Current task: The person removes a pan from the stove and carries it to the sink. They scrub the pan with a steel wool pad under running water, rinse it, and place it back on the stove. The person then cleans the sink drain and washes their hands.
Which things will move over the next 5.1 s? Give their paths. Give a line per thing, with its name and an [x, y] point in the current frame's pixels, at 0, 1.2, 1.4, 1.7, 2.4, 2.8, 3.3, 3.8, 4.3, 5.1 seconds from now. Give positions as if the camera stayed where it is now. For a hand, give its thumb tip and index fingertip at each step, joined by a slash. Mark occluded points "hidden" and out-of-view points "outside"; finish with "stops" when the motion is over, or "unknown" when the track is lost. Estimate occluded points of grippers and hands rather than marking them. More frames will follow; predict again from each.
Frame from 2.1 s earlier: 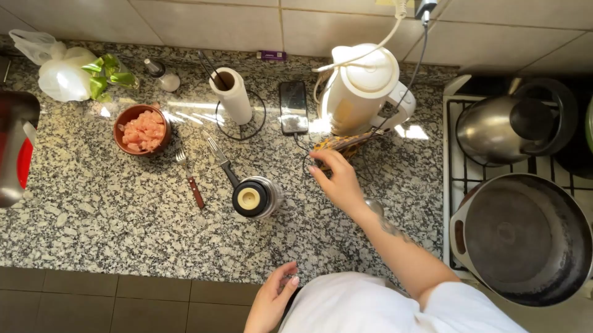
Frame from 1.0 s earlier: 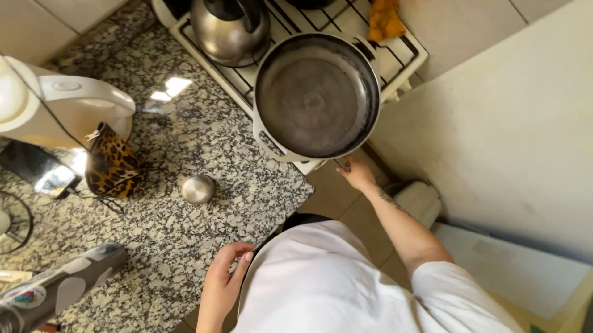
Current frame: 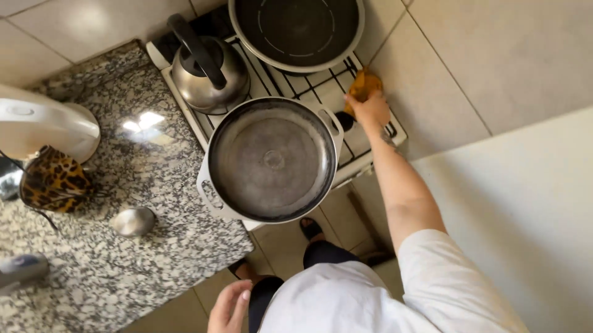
two-handled metal pan: [271, 160] [375, 173] [397, 182] [397, 182] [397, 182] [397, 182] [397, 182] [397, 182] [373, 163] hidden
orange cloth: [363, 88] [396, 133] [413, 147] [387, 213] [371, 197] [339, 266] [425, 154] [400, 157] [400, 122] [403, 226]
left hand: [247, 293]/[250, 284] [301, 320]/[301, 306] [305, 318]/[305, 303] [308, 317]/[307, 302] [311, 324]/[309, 308] [349, 301]/[335, 276] [334, 310]/[333, 294] [333, 309]/[331, 294] [334, 303]/[330, 288] outside
right hand: [343, 94]/[373, 95] [411, 131]/[412, 137] [433, 149]/[433, 153] [403, 208]/[397, 204] [381, 200]/[379, 194] [343, 270]/[339, 258] [426, 156]/[430, 150] [414, 153]/[420, 153] [396, 121]/[391, 130] [397, 227]/[398, 217]

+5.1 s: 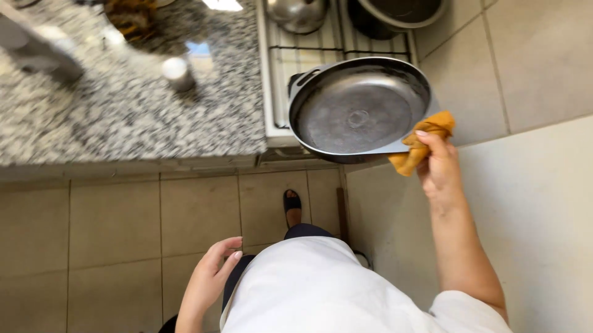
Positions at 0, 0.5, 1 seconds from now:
two-handled metal pan: [359, 109] outside outside
orange cloth: [420, 142] [201, 213] outside
left hand: [237, 254]/[242, 242] outside outside
right hand: [417, 135]/[420, 131] [190, 207]/[183, 192] outside

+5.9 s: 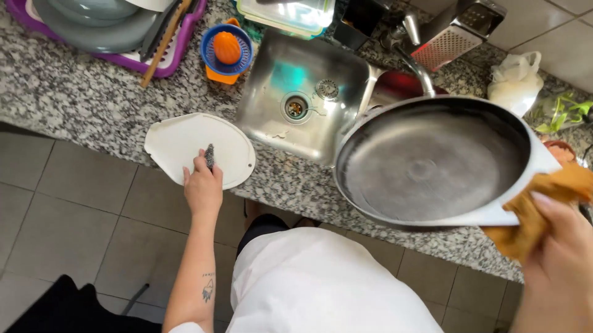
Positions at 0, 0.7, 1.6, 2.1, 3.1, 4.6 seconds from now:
two-handled metal pan: [434, 162] [302, 97] [301, 107] stops
orange cloth: [536, 208] [299, 134] [283, 163] [338, 174] [271, 152] [271, 152]
steel wool pad: [209, 156] [173, 146] [228, 145] [299, 137] [279, 153] [382, 21]
left hand: [214, 168]/[203, 161] [177, 156]/[171, 152] [233, 147]/[231, 145] [297, 144]/[296, 142] [283, 160]/[274, 158] outside
right hand: [536, 197]/[517, 170] [301, 127]/[311, 131] [283, 159]/[279, 172] [326, 188]/[338, 189] [415, 37]/[412, 12] [386, 14]/[389, 15]

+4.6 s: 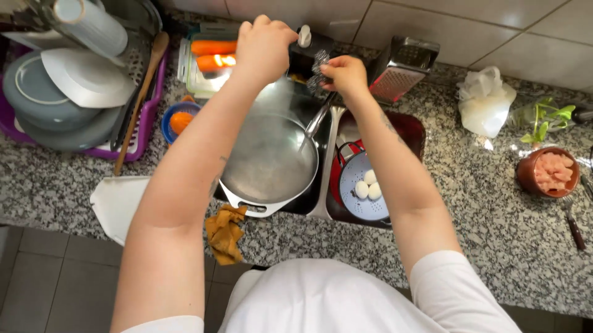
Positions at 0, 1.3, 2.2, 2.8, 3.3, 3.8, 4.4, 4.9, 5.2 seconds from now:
orange cloth: [225, 232] [226, 228] [227, 211] [229, 211] [229, 206] [226, 203] [224, 204] [208, 212] [204, 210]
steel wool pad: [320, 72] [306, 140] hidden hidden hidden hidden hidden [299, 152] [306, 147]
left hand: [275, 47]/[293, 39] [223, 230]/[224, 224] [247, 222]/[240, 205] [249, 220]/[248, 212] [250, 218]/[245, 208] [247, 219]/[243, 208] [244, 218]/[240, 205] [218, 225]/[217, 212] [214, 224]/[213, 213]
right hand: [321, 66]/[325, 65] [304, 141]/[310, 135] [291, 192]/[291, 192] [320, 163]/[322, 163] [250, 187]/[245, 184] [234, 148]/[234, 143] [230, 163]/[228, 157] [300, 156]/[303, 148] [313, 140]/[310, 137]

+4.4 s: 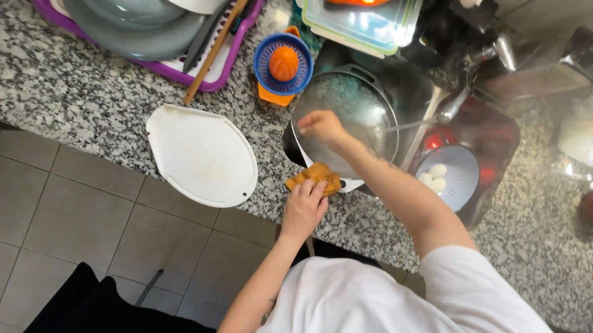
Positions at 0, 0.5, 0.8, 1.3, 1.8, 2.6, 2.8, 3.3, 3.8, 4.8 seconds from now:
orange cloth: [314, 179] [303, 183] [293, 176] [294, 174] [293, 171] [294, 172] [295, 169] [295, 170] [295, 168] [295, 173]
steel wool pad: hidden [386, 134] [409, 133] [416, 132] [371, 133] [348, 112] [342, 107] [327, 93] [309, 110] hidden
left hand: [324, 196]/[324, 181] [299, 198]/[304, 185] [291, 195]/[294, 184] [293, 194]/[295, 184] [295, 191]/[294, 182] [295, 190]/[295, 182] [297, 190]/[296, 181] [295, 190]/[295, 180] [295, 189]/[296, 179] [299, 191]/[296, 181]
right hand: [302, 125]/[301, 117] [387, 140]/[389, 130] [423, 130]/[415, 124] [424, 116]/[416, 124] [370, 139]/[368, 132] [353, 132]/[351, 129] [358, 110]/[358, 111] [314, 116]/[312, 110] [312, 110]/[314, 105] [336, 171]/[329, 165]

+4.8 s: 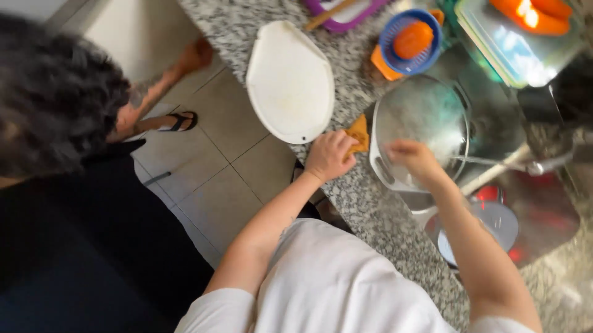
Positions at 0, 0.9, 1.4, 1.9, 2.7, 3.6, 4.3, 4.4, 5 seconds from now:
orange cloth: [357, 136] [357, 134] [356, 135] [356, 132] [339, 143] stops
steel wool pad: hidden hidden hidden [457, 149] [459, 154] [420, 147] [474, 130] [481, 128] hidden
white cabinet door: hidden hidden hidden hidden [217, 68] [116, 82] hidden hidden hidden
left hand: [350, 155]/[354, 143] [347, 154]/[352, 144] [347, 153]/[352, 144] [348, 152]/[353, 143] [248, 110]/[242, 94] [119, 129]/[112, 111] [252, 130]/[246, 100] [259, 124]/[246, 92] [340, 154]/[341, 146]
right hand: [393, 155]/[388, 146] [441, 187]/[435, 186] [449, 185]/[438, 183] [466, 150]/[459, 144] [463, 156]/[472, 147] [422, 152]/[424, 144] [483, 134]/[484, 134] [495, 125]/[492, 123] [447, 156]/[441, 168]

